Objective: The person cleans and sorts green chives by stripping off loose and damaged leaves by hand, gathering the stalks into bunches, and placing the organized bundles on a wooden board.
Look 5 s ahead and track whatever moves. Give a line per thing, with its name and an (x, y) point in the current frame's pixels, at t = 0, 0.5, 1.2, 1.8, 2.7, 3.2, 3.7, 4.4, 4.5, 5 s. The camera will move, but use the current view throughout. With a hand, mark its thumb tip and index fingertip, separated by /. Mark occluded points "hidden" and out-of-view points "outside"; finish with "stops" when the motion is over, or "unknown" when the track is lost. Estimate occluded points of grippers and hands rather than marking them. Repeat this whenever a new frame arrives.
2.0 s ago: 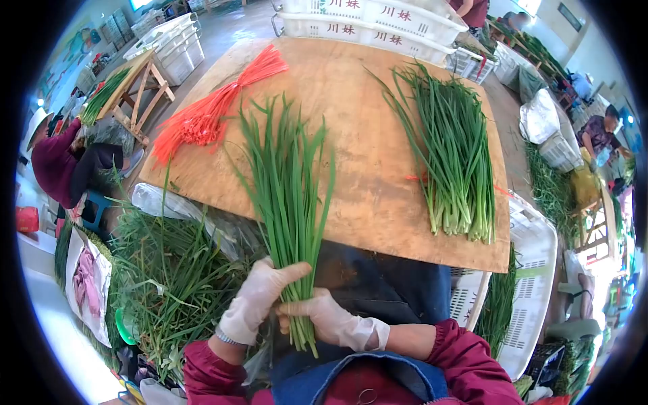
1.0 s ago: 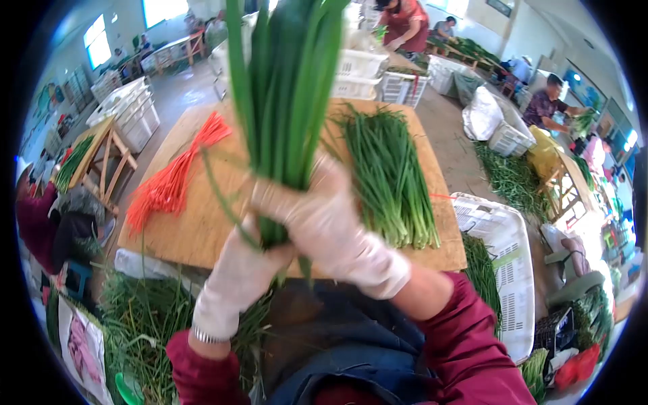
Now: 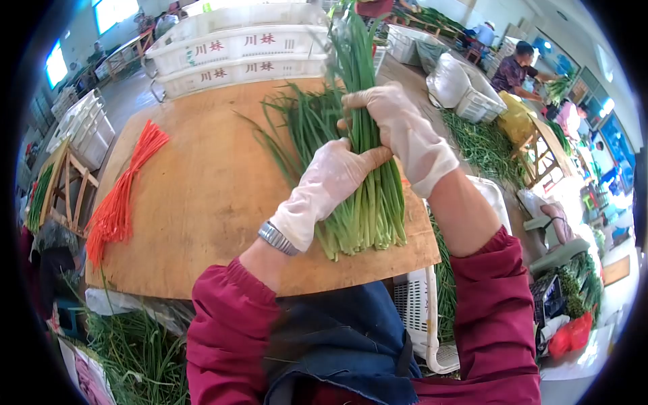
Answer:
small bunch of cleaned green chives: (369, 137) (359, 163) (354, 167) hidden hidden hidden hidden hidden hidden hidden
left hand: (388, 150)/(380, 153) (332, 181)/(324, 184) (300, 208)/(299, 203) (408, 310)/(412, 308) (436, 309)/(443, 303) stops
right hand: (346, 97)/(347, 104) (345, 136)/(352, 142) (353, 135)/(351, 134) (495, 283)/(493, 282) (470, 326)/(486, 316) (465, 322)/(478, 320) (471, 321)/(479, 315) (472, 315)/(475, 316) (469, 317)/(470, 318) (464, 318)/(464, 316)

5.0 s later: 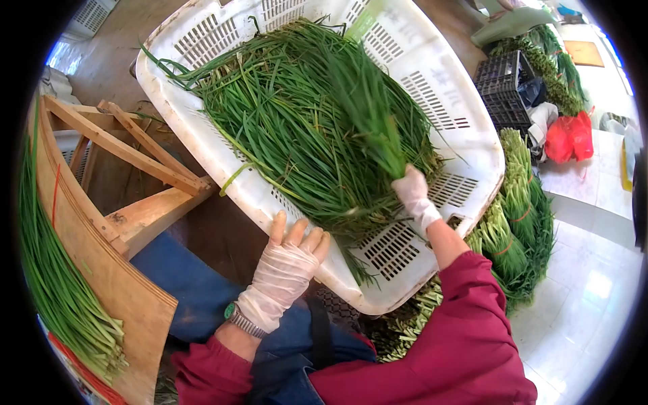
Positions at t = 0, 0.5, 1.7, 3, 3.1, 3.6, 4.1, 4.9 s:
large bunch of leafy green chives: (367, 111) (326, 150) (320, 172) hidden hidden (136, 400) (140, 387) (148, 390)
left hand: (311, 254)/(321, 236) (311, 254)/(323, 236) (342, 242)/(354, 250) unknown
right hand: (401, 180)/(401, 175) (354, 227)/(375, 201) (372, 227)/(360, 226) unknown

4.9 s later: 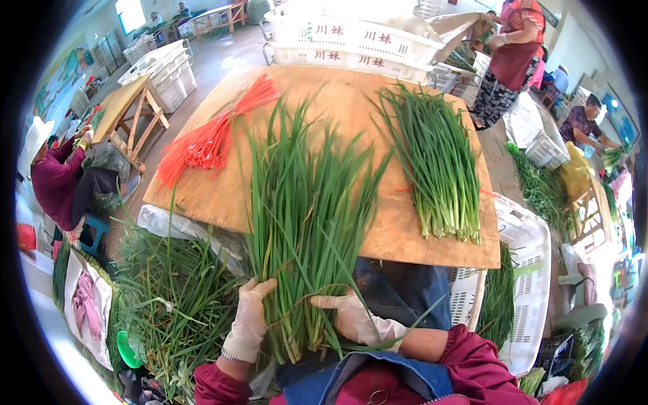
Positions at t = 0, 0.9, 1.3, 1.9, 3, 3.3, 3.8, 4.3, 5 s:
large bunch of leafy green chives: (302, 238) (311, 232) (304, 214) (241, 29) (328, 26) (338, 32) (341, 30) (352, 53) (305, 61)
left hand: (269, 280)/(276, 270) (259, 255)/(265, 247) (258, 244)/(275, 240) (253, 164)/(252, 117) (356, 45)/(335, 15) (355, 13)/(350, 12) (346, 12)/(337, 12) (206, 51)/(227, 47) (225, 200)/(220, 190)
right hand: (315, 298)/(310, 282) (485, 255)/(482, 240) (326, 245)/(323, 249) (260, 111)/(319, 51) outside outside outside outside outside

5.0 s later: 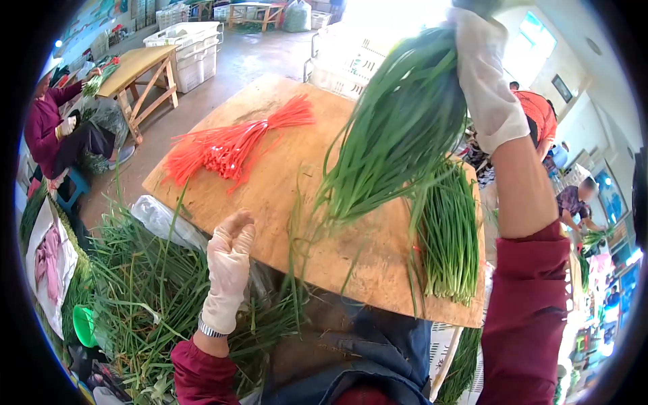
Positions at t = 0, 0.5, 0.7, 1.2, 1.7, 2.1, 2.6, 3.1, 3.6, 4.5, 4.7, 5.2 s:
large bunch of leafy green chives: (400, 122) (357, 130) (360, 137) (379, 132) (381, 107) (408, 135) (370, 166) (371, 155) (392, 145) (401, 143) (397, 121) (373, 89)
left hand: (259, 229)/(252, 214) (282, 204)/(279, 182) (266, 202)/(271, 188) (301, 211)/(290, 190) (353, 216)/(354, 205) (343, 252)/(342, 236) (294, 293)/(298, 285) (309, 220)/(276, 195) (271, 228)/(262, 209) (255, 357)/(250, 338) (334, 319)/(300, 276) (367, 291)/(362, 238)
right hand: (434, 25)/(429, 32) (407, 30)/(407, 40) (398, 27)/(400, 38) (411, 37)/(410, 45) (481, 20)/(478, 15) (443, 8)/(447, 4) (403, 59)/(398, 58) (420, 53)/(418, 58) (472, 33)/(469, 36) outside unknown

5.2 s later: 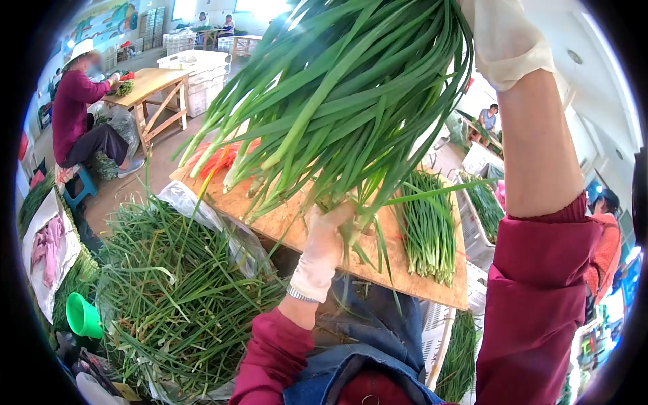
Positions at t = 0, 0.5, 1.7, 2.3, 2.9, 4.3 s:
large bunch of leafy green chives: (349, 96) (357, 95) (327, 95) (335, 97) (327, 88) (392, 144)
left hand: (352, 203)/(348, 178) (308, 221)/(313, 216) (318, 216)/(326, 196) (151, 301)/(141, 294) (348, 260)/(364, 251) (368, 235)/(380, 218)
right hand: (485, 18)/(479, 22) (481, 2)/(474, 6) (512, 5)/(504, 7) (513, 9)/(506, 12) (502, 6)/(495, 9) (457, 42)/(452, 41)

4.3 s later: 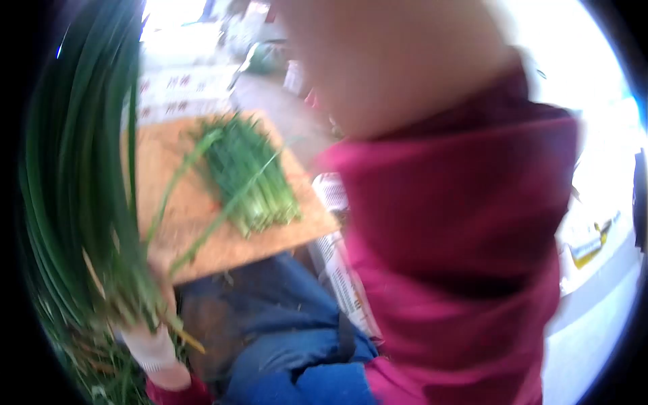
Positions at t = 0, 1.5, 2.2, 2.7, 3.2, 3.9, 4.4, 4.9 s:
large bunch of leafy green chives: (86, 172) (191, 227) (191, 230) (193, 233) (181, 259) (190, 248) (188, 251) (174, 252)
left hand: (144, 271)/(134, 251) (139, 362)/(129, 351) (136, 299)/(136, 295) (147, 314)/(126, 309) (116, 367)/(116, 362) (124, 319)/(111, 305) (96, 360)/(92, 351) (140, 333)/(136, 325)
right hand: outside (212, 142)/(207, 146) (211, 137)/(206, 146) (214, 141)/(209, 143) (192, 148)/(187, 155) (204, 142)/(197, 145) (200, 143)/(192, 145) (204, 145)/(199, 145)

